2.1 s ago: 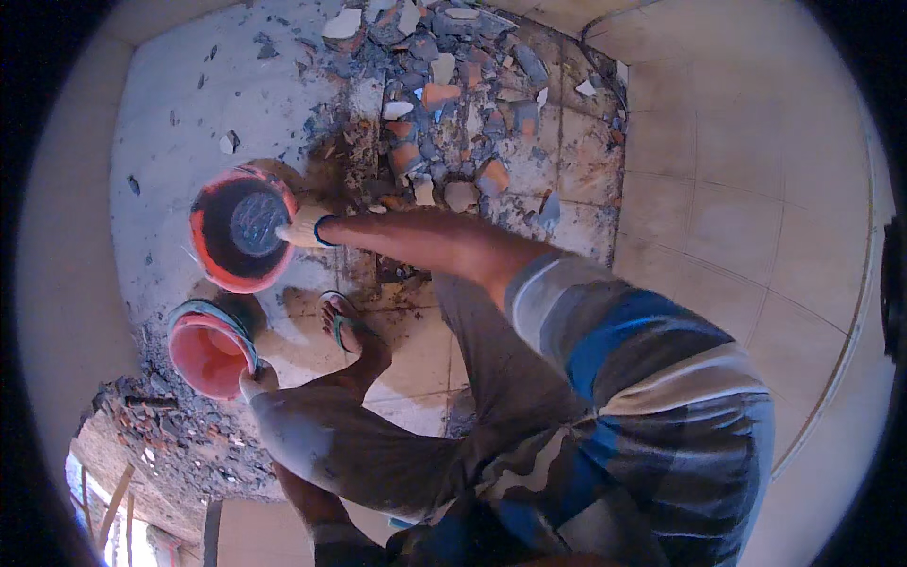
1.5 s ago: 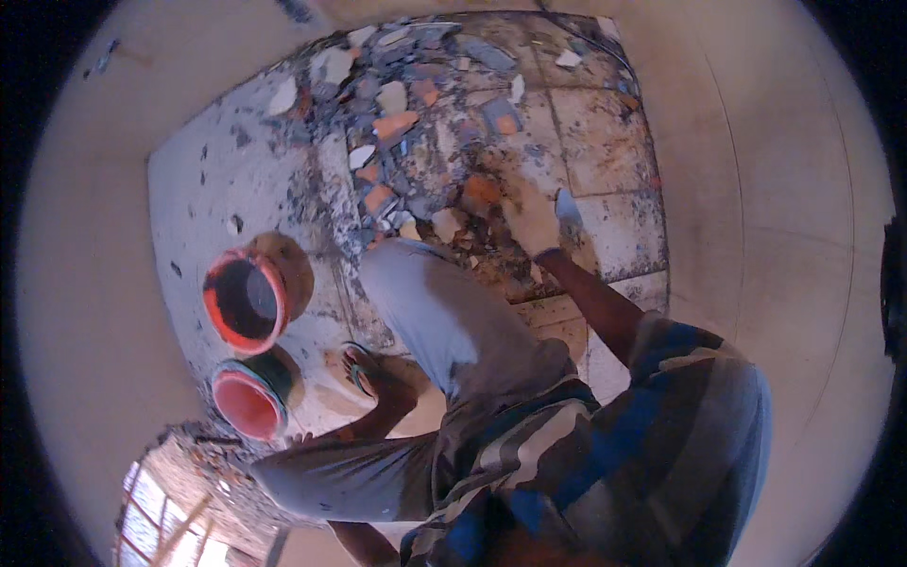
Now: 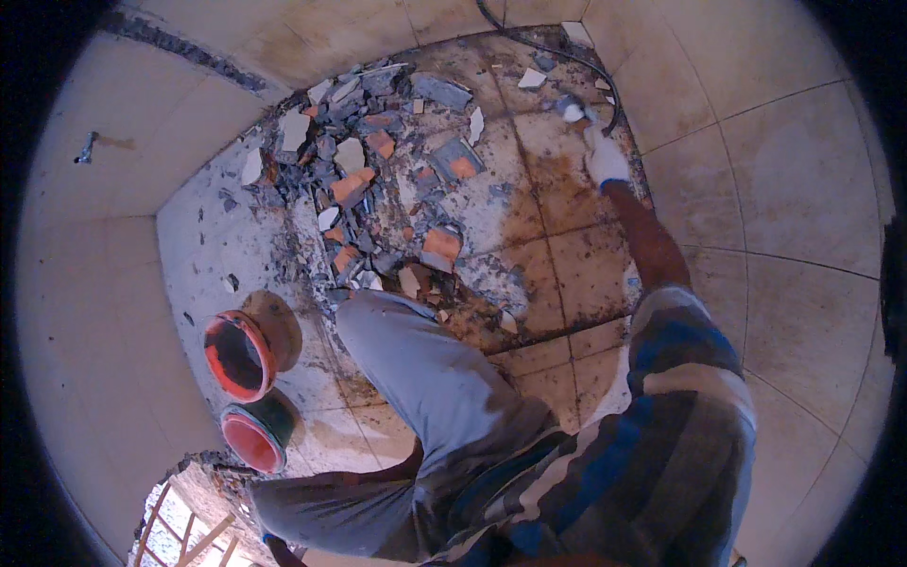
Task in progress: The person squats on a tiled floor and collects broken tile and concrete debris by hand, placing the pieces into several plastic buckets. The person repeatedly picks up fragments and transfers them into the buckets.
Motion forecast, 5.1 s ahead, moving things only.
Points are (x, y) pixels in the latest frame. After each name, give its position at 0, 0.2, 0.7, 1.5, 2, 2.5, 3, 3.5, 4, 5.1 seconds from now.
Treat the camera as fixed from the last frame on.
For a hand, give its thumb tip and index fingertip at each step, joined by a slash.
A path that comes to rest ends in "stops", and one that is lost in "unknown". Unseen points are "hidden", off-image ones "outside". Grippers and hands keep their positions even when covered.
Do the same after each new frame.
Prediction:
trowel with wooden handle: (588, 122) (507, 154) (608, 90) (492, 124) (450, 201) (470, 234) (509, 231) (551, 228) (596, 226) (610, 99)
grey slab with orange patch: (456, 162) (456, 162) (456, 162) (456, 162) (409, 216) stops
left hand: (246, 467)/(256, 468) (243, 446)/(254, 447) (244, 381)/(258, 381) (254, 378)/(263, 387) (257, 372)/(264, 382) (259, 363)/(260, 371) (257, 361)/(269, 365) (259, 360)/(259, 365) (269, 366)/(248, 382) (256, 386)/(236, 399)
right hand: (588, 146)/(590, 133) (543, 194)/(541, 174) (610, 116)/(613, 104) (513, 161)/(506, 137) (489, 240)/(474, 215) (489, 276)/(489, 242) (500, 351)/(527, 326) (517, 354)/(546, 329) (588, 271)/(606, 258) (615, 134)/(625, 125)

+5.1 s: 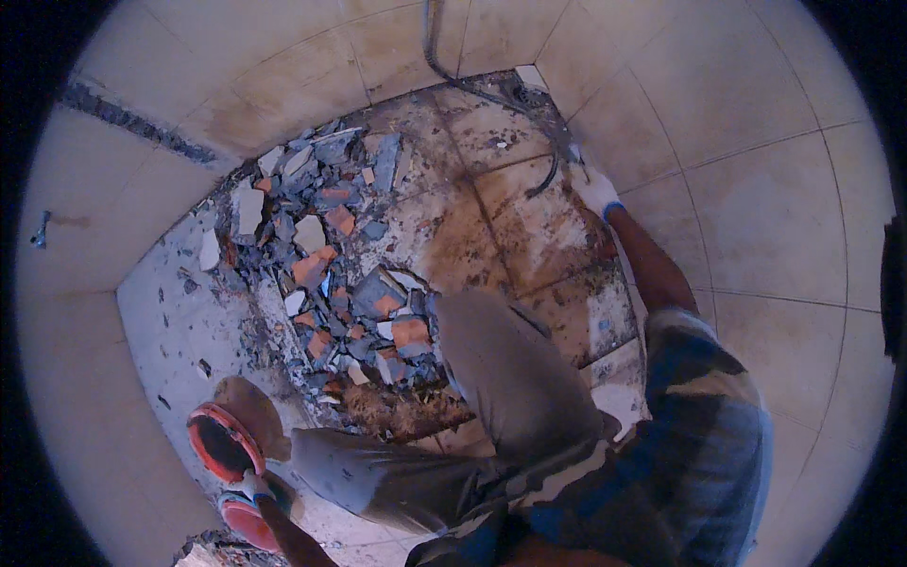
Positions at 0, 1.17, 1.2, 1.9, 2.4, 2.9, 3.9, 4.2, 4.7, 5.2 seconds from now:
trowel with wooden handle: (568, 146) (501, 136) (501, 137) (530, 111) (486, 118) (559, 136) (522, 168) (500, 197) (436, 339) (505, 217)
flexible metal hose: (499, 101) (499, 101) (499, 101) (462, 69) (467, 88) (449, 131) stops
left hand: (246, 468)/(227, 482) (248, 474)/(230, 484) (248, 474)/(230, 484) (247, 470)/(230, 479) (243, 468)/(227, 477) (244, 468)/(228, 475) (238, 464)/(236, 470) stops
right hand: (575, 181)/(583, 170) (519, 168)/(526, 158) (514, 170)/(520, 163) (539, 125)/(526, 132) (489, 135)/(501, 124) (563, 171)/(576, 153) (536, 183)/(537, 161) (528, 214)/(533, 191) (474, 282)/(469, 267) (522, 188)/(526, 191)

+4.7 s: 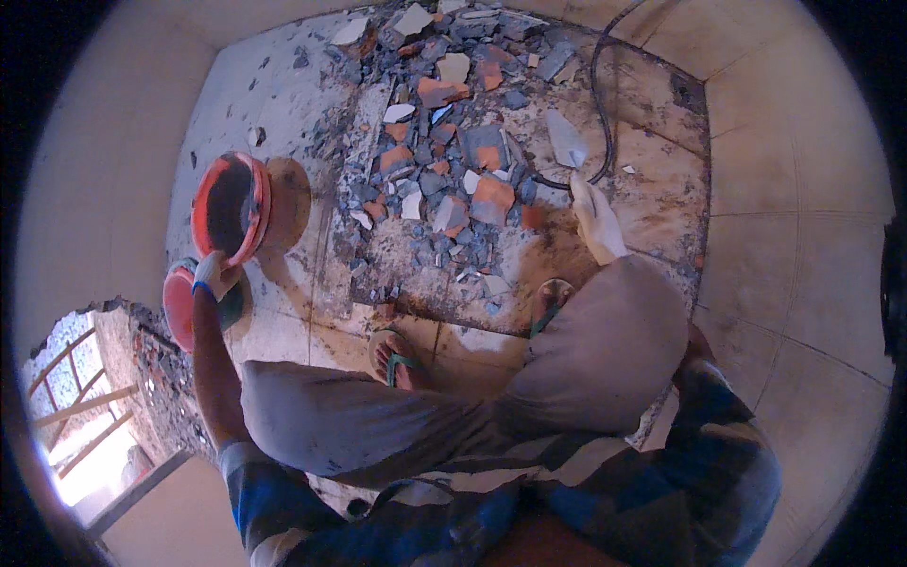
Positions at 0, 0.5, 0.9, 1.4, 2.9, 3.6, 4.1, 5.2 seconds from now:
orange bucket with cement stains: (230, 208) (240, 213) (241, 195) (232, 157) (365, 236) (374, 239) stops
trowel with wooden handle: (568, 145) (657, 137) (579, 129) stops
grey slab with orange patch: (483, 149) (483, 149) (483, 149) (480, 134) (417, 198) (370, 211) stops
square orange and grey chunk: (492, 198) (492, 198) (492, 198) (492, 198) (492, 198) (492, 198) (492, 198) (455, 168)
oblong grey concrete slab: (556, 60) (556, 60) (556, 60) (556, 60) (556, 60) (554, 54) (549, 71) (340, 222)
left hand: (222, 252)/(226, 255) (216, 251)/(219, 254) (203, 230)/(206, 231) (172, 207)/(172, 202) (318, 233)/(285, 213) (320, 248)/(325, 256) (322, 225)/(329, 223) (315, 227)/(321, 234)
right hand: (577, 196)/(576, 187) (654, 156)/(652, 168) (511, 157)/(516, 114) (486, 152)/(494, 111) (429, 214)/(411, 193) (535, 59)/(577, 53) (564, 70)/(568, 76) (457, 165)/(453, 166)

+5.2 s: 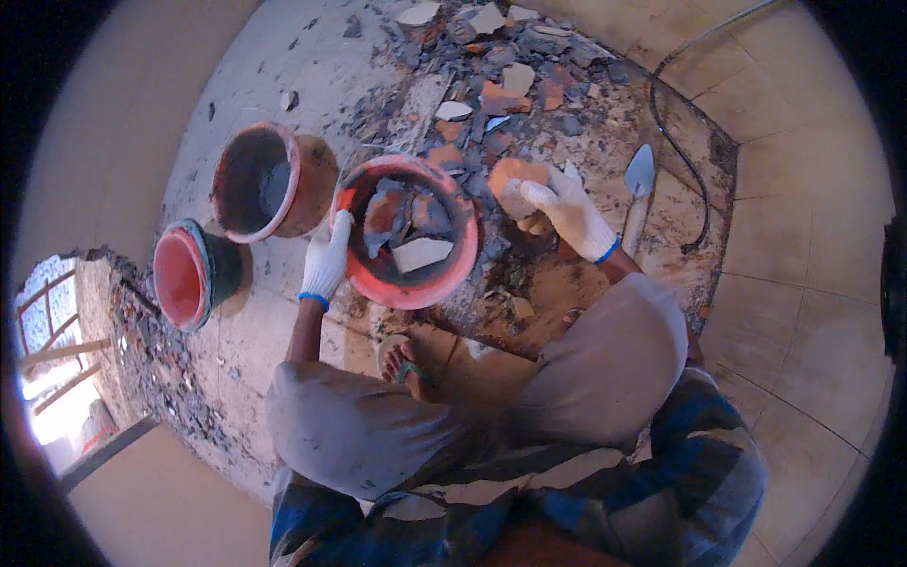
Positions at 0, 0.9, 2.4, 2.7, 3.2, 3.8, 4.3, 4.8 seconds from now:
square orange and grey chunk: (516, 186) (425, 255) stops
cream tile fragment: (517, 79) (517, 79) (495, 106) (407, 198) (379, 215) stops
long orange rubble piece: (503, 99) (509, 123) (386, 277) stops
small orange brick fragment: hidden hidden hidden (544, 96) (535, 101) (400, 194) stops
left hand: (343, 213)/(344, 221) (345, 211)/(348, 217) (342, 213)/(350, 218) (336, 216)/(349, 234) (335, 231)/(340, 246) (329, 234)/(338, 238) (333, 232)/(340, 239) (307, 241)/(332, 231)
right hand: (522, 185)/(511, 182) (504, 103)/(506, 110) (519, 96)/(505, 108) (454, 180)/(436, 158) (529, 101)/(535, 88) (453, 102)/(442, 84) (545, 92)/(565, 73) (473, 193)/(457, 160)

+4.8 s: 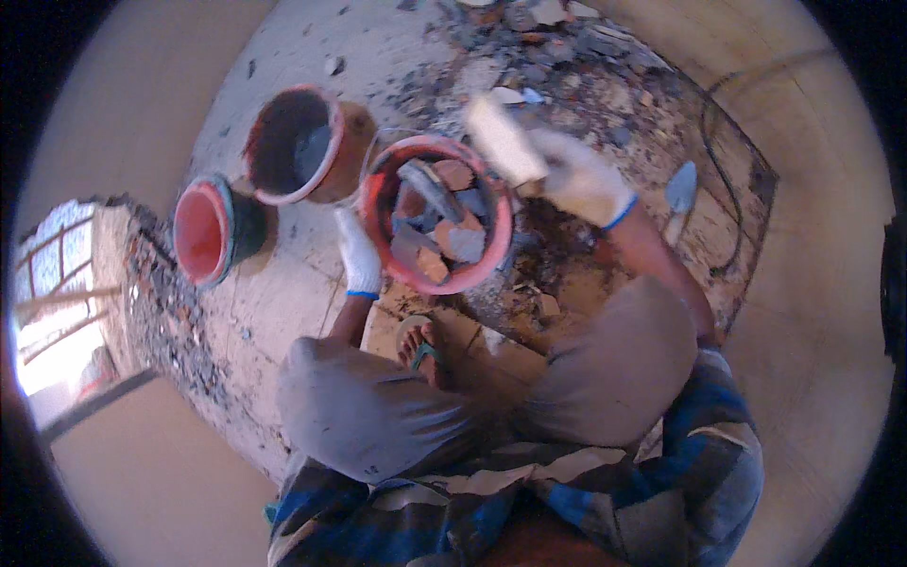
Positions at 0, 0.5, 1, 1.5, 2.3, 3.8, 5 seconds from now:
orange bucket with cement stains: (435, 214) (435, 214) (435, 214) (435, 214) (434, 213) (308, 300) (286, 334)
trowel with wooden handle: (680, 194) (680, 194) (680, 194) (680, 194) (680, 194) hidden (693, 178)
white tile fragment: (503, 139) (402, 211) (402, 211) (402, 211) (402, 211) (284, 306) hidden
left hand: (340, 209)/(365, 202) (340, 206)/(362, 200) (345, 205)/(366, 200) (346, 204)/(369, 210) (352, 200)/(375, 212) (297, 347)/(293, 340) (279, 178)/(282, 182)
right hand: (520, 184)/(509, 148) (519, 115)/(531, 88) (503, 131)/(517, 107) (534, 126)/(543, 102) (503, 148)/(512, 130) (426, 263)/(412, 247) (657, 175)/(677, 175)

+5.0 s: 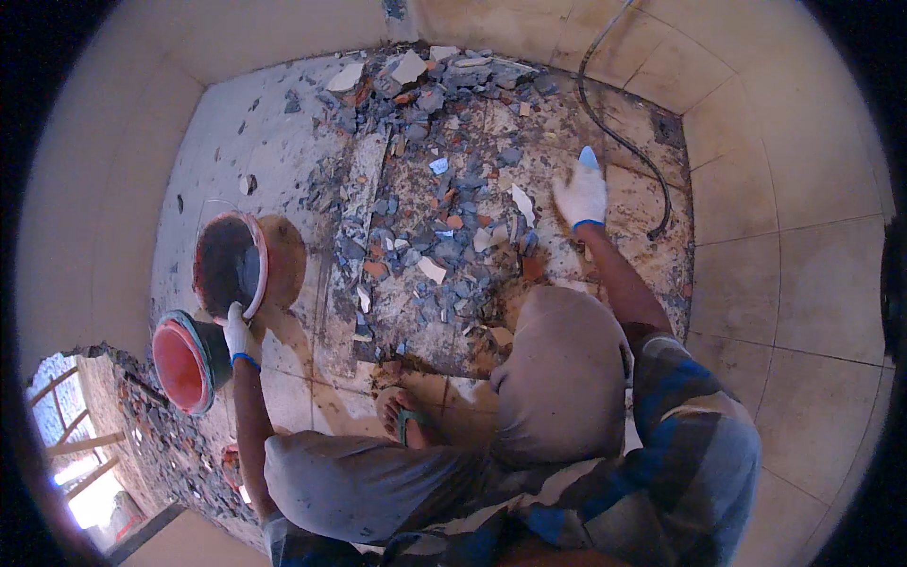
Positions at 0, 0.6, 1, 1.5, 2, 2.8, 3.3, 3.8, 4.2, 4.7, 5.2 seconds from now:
pale pink bucket coated in cement: (231, 266) (231, 267) (230, 269) (230, 260) (231, 258) (236, 259) (242, 256) (257, 314) (255, 320) (212, 328) (370, 268)
trowel with wooden handle: (588, 162) (567, 117) (561, 79) (537, 119) (526, 104) (456, 293) stops
grey and orange mortar chunks: hidden hidden hidden (509, 177) (509, 177) (449, 206) (455, 195) (499, 192) (519, 218) (493, 190) (461, 160)
left hand: (232, 300)/(237, 303) (230, 311)/(239, 318) (234, 317)/(233, 318) (233, 305)/(236, 308) (232, 299)/(237, 309) (227, 296)/(229, 303) (216, 292)/(210, 297) (247, 345)/(246, 357) (204, 290)/(193, 286) (97, 299)/(113, 305) (296, 249)/(295, 255)
right hand: (558, 174)/(578, 165) (575, 146)/(588, 146) (577, 101)/(577, 95) (582, 141)/(574, 128) (550, 130)/(548, 119) (469, 246)/(452, 204) (455, 218)/(449, 173) (482, 219)/(499, 174) (506, 244)/(513, 206) (478, 223)/(476, 193) (450, 183)/(421, 166)

